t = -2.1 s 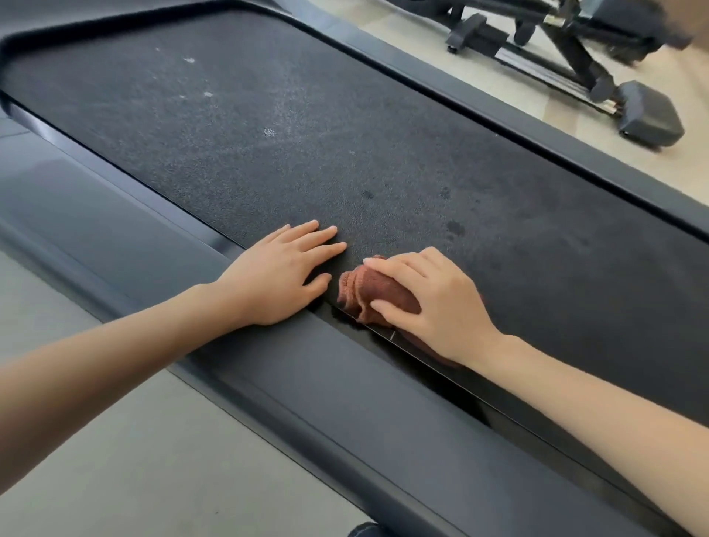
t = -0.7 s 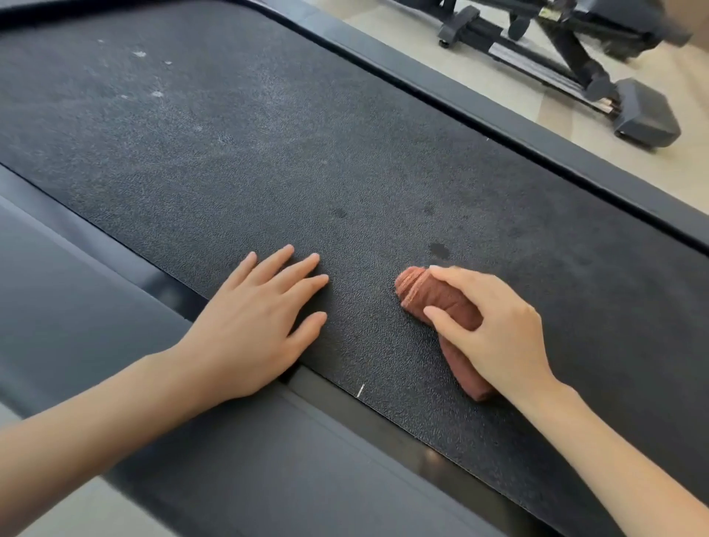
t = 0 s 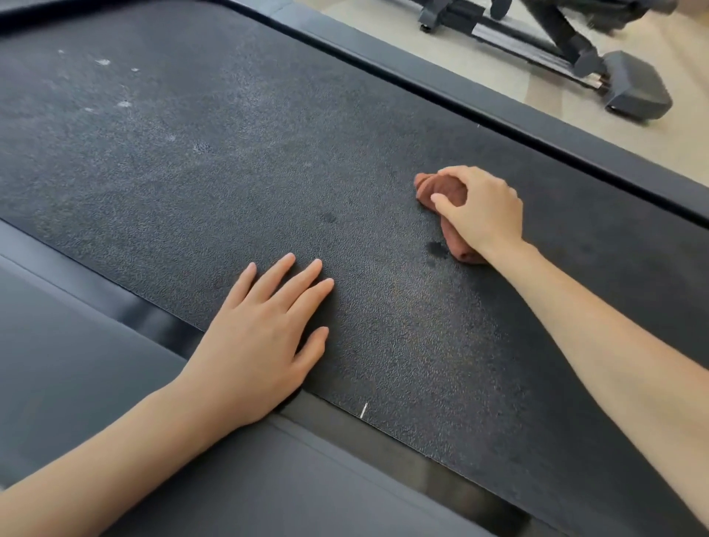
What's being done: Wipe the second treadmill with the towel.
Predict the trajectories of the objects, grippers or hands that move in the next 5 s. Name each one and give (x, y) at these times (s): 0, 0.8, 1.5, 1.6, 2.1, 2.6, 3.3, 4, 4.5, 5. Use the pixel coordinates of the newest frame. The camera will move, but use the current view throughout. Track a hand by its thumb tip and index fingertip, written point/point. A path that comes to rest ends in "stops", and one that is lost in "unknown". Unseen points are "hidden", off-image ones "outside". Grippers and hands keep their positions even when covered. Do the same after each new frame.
reddish-brown towel: (448, 197) (419, 261) (391, 318) (399, 301) (370, 259) (347, 262) (349, 230) (340, 159) (326, 293) (232, 289)
left hand: (322, 329)/(322, 290) (321, 330)/(321, 290) (271, 323)/(285, 289) (270, 323)/(285, 288) (271, 324)/(286, 290) (252, 322)/(271, 285) (242, 314)/(269, 281) (213, 306)/(238, 274) (141, 278)/(175, 247) (114, 279)/(157, 252)
right hand: (434, 193)/(437, 173) (404, 258)/(399, 239) (370, 336)/(358, 287) (398, 325)/(394, 268) (345, 268)/(356, 236) (328, 271)/(328, 238) (339, 231)/(328, 205) (327, 158)/(328, 136) (315, 296)/(302, 268) (228, 296)/(220, 266)

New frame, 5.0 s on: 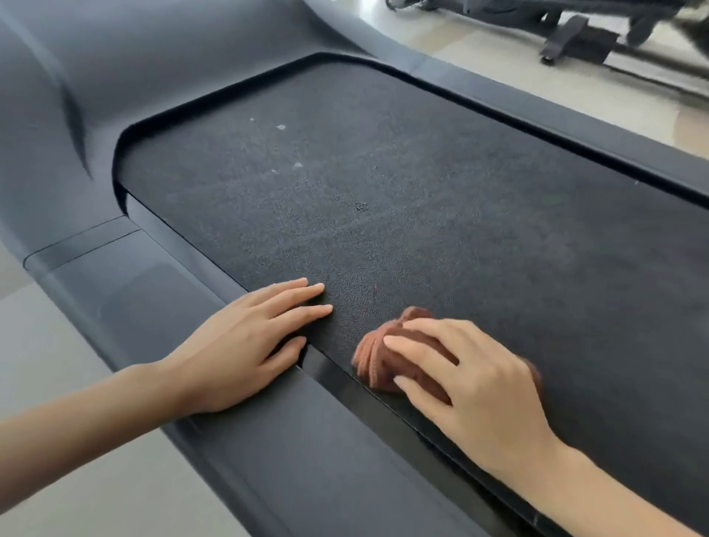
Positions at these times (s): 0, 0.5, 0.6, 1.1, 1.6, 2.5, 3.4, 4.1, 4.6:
reddish-brown towel: (404, 360) (399, 300) (362, 340) (376, 296) (353, 211) (278, 295) (307, 172) (261, 180) (272, 200)
left hand: (304, 335)/(330, 309) (305, 288)/(329, 268) (305, 288)/(328, 268) (286, 275)/(315, 260) (238, 238)/(265, 226) (225, 230)/(251, 218) (172, 226)/(203, 214) (169, 222)/(189, 200) (159, 221)/(195, 207)
right hand: (402, 367)/(393, 335) (388, 301)/(393, 276) (358, 342)/(363, 311) (362, 293)/(362, 267) (333, 212)/(344, 196) (264, 296)/(265, 278) (291, 165)/(296, 155) (244, 179)/(251, 165) (257, 199)/(260, 186)

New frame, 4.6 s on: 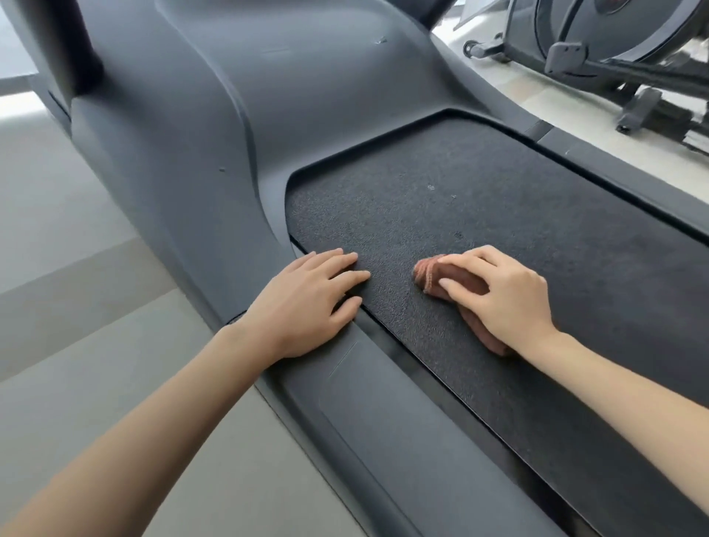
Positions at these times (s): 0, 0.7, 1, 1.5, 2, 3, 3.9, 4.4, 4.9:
reddish-brown towel: (458, 281) (459, 263) (439, 176) (373, 170) (336, 260) (368, 291) (498, 405) (376, 253) (308, 291)
left hand: (359, 297)/(367, 272) (342, 248)/(352, 231) (342, 251)/(350, 233) (302, 252)/(312, 238) (269, 239)/(284, 237) (265, 263)/(280, 246) (316, 276)/(310, 249) (327, 309)/(325, 282) (132, 398)/(156, 336)
right hand: (443, 279)/(440, 262) (450, 263)/(442, 249) (433, 170)/(438, 161) (360, 165)/(365, 157) (326, 259)/(322, 247) (356, 291)/(348, 278) (479, 400)/(474, 380) (366, 253)/(368, 240) (268, 310)/(263, 285)

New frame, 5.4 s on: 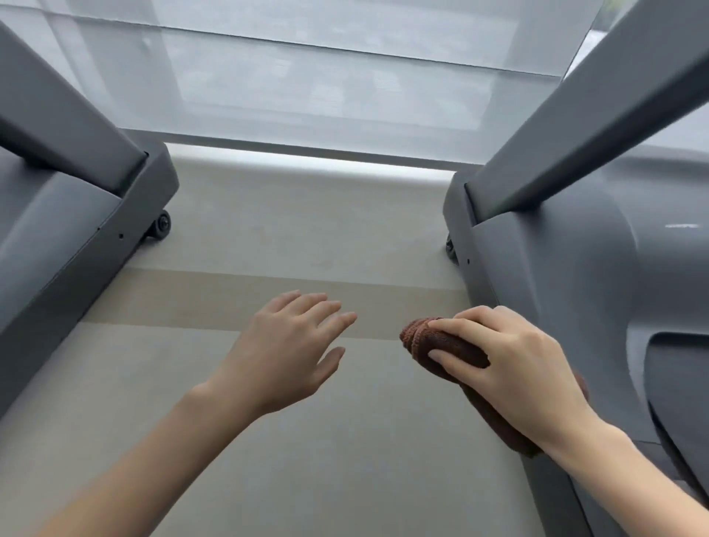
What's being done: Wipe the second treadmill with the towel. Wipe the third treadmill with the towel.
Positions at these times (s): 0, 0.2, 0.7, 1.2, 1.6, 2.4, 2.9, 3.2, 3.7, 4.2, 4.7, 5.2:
reddish-brown towel: (456, 350) (389, 321) (312, 184) outside hidden hidden hidden hidden hidden hidden hidden hidden
left hand: (335, 349)/(335, 330) (247, 329)/(246, 314) (202, 212)/(201, 220) outside unknown
right hand: (438, 348)/(431, 331) (369, 317)/(368, 304) (290, 177)/(294, 187) outside unknown

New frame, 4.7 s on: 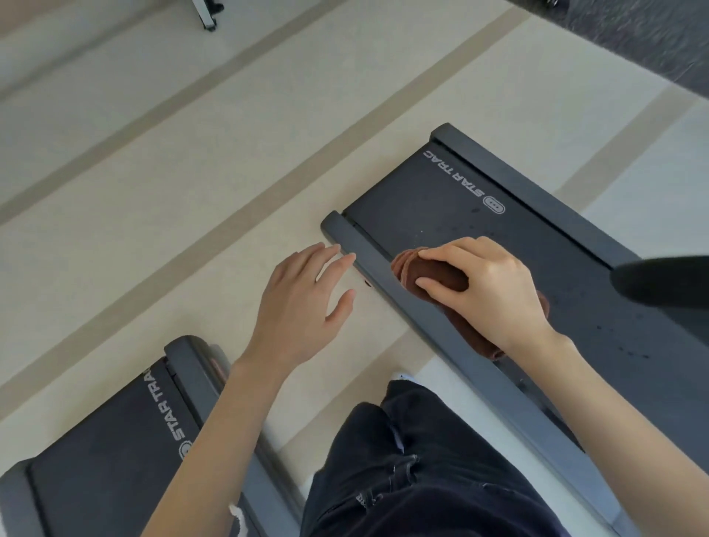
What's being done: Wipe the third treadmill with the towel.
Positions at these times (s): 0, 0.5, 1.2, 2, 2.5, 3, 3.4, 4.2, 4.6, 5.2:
reddish-brown towel: (441, 277) (428, 187) (380, 123) (372, 210) (381, 191) (376, 232) (389, 205) (400, 211) (408, 226) (404, 242)
left hand: (347, 288)/(345, 259) (321, 171)/(324, 162) (316, 122)/(324, 124) (352, 221)/(354, 212) (357, 223)/(356, 211) (357, 223)/(357, 213) (361, 225)/(363, 216) (376, 228)/(380, 218) (378, 228)/(382, 219) (392, 228)/(397, 219)
right hand: (425, 276)/(424, 255) (414, 187)/(419, 175) (372, 122)/(376, 117) (369, 208)/(372, 205) (377, 190)/(379, 185) (372, 231)/(374, 226) (385, 204)/(390, 197) (397, 211)/(403, 204) (404, 225)/(409, 218) (399, 242)/(404, 235)

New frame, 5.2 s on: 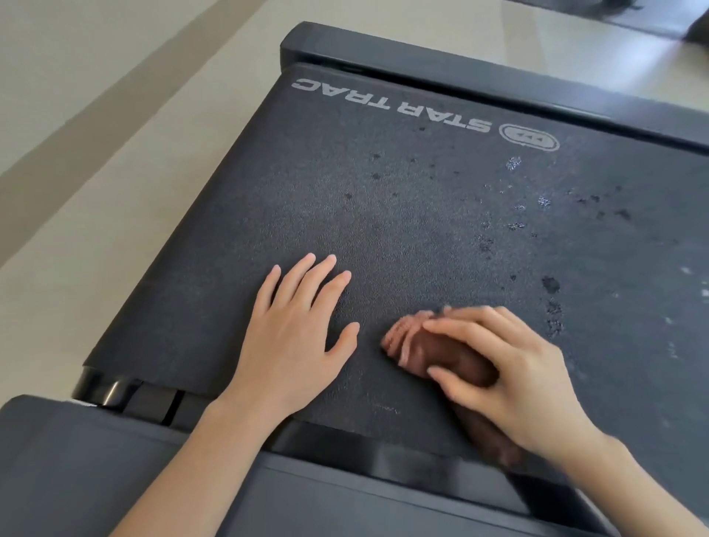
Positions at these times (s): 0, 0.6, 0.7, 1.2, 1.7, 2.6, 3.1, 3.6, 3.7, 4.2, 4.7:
reddish-brown towel: (449, 357) (481, 383) (497, 397) (495, 266) (521, 305) (584, 308) (645, 288) outside outside outside (661, 413)
left hand: (351, 322)/(342, 280) (353, 323)/(340, 279) (352, 323)/(339, 279) (352, 322)/(340, 280) (352, 322)/(338, 280) (462, 338)/(451, 295) (460, 336)/(450, 294) (462, 339)/(449, 297) (465, 337)/(452, 297) (567, 389)/(541, 340) (571, 397)/(539, 341)
right hand: (430, 366)/(423, 325) (461, 390)/(462, 343) (474, 404)/(467, 359) (481, 268)/(490, 243) (502, 308)/(498, 277) (573, 307)/(590, 293) (644, 288)/(666, 280) outside outside outside (658, 418)/(671, 387)

